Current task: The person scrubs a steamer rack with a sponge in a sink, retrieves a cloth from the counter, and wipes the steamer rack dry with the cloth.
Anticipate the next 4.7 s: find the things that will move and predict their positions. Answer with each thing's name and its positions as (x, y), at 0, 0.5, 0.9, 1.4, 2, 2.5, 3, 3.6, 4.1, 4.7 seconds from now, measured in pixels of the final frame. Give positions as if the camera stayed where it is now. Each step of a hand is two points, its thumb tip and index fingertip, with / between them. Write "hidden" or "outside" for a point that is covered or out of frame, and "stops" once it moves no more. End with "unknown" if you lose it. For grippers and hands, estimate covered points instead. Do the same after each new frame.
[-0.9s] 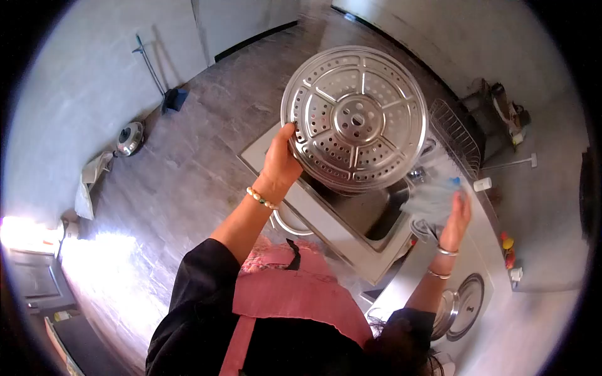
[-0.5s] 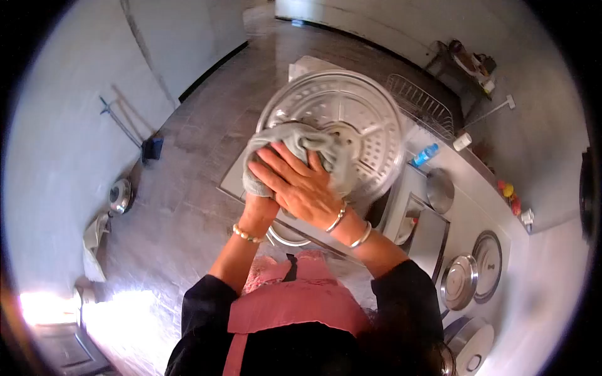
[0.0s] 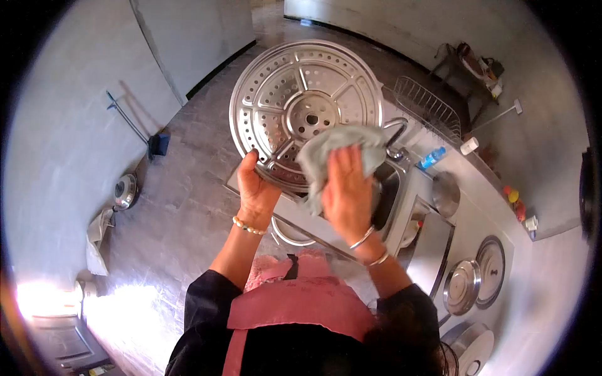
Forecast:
round perforated steel steamer rack: (309, 117) (317, 117) (317, 113) (303, 108) (311, 100) (316, 127) (325, 151) (326, 160) (327, 175) (312, 132)
grey-green cloth: (337, 153) (410, 158) (392, 137) (335, 185) (373, 149) (374, 164) (323, 198) (329, 178) (364, 152) (333, 239)
left hand: (253, 153)/(268, 138) (260, 147)/(271, 136) (270, 147)/(285, 132) (266, 155)/(280, 139) (281, 154)/(291, 138) (249, 153)/(270, 136) (257, 170)/(287, 160) (257, 176)/(278, 162) (256, 174)/(275, 163) (252, 155)/(270, 142)
right hand: (328, 181)/(332, 149) (414, 166)/(416, 147) (384, 140)/(389, 127) (317, 181)/(316, 176) (354, 148)/(355, 144) (359, 178)/(363, 163) (315, 231)/(308, 210) (314, 195)/(318, 174) (367, 133)/(375, 140) (333, 233)/(336, 220)

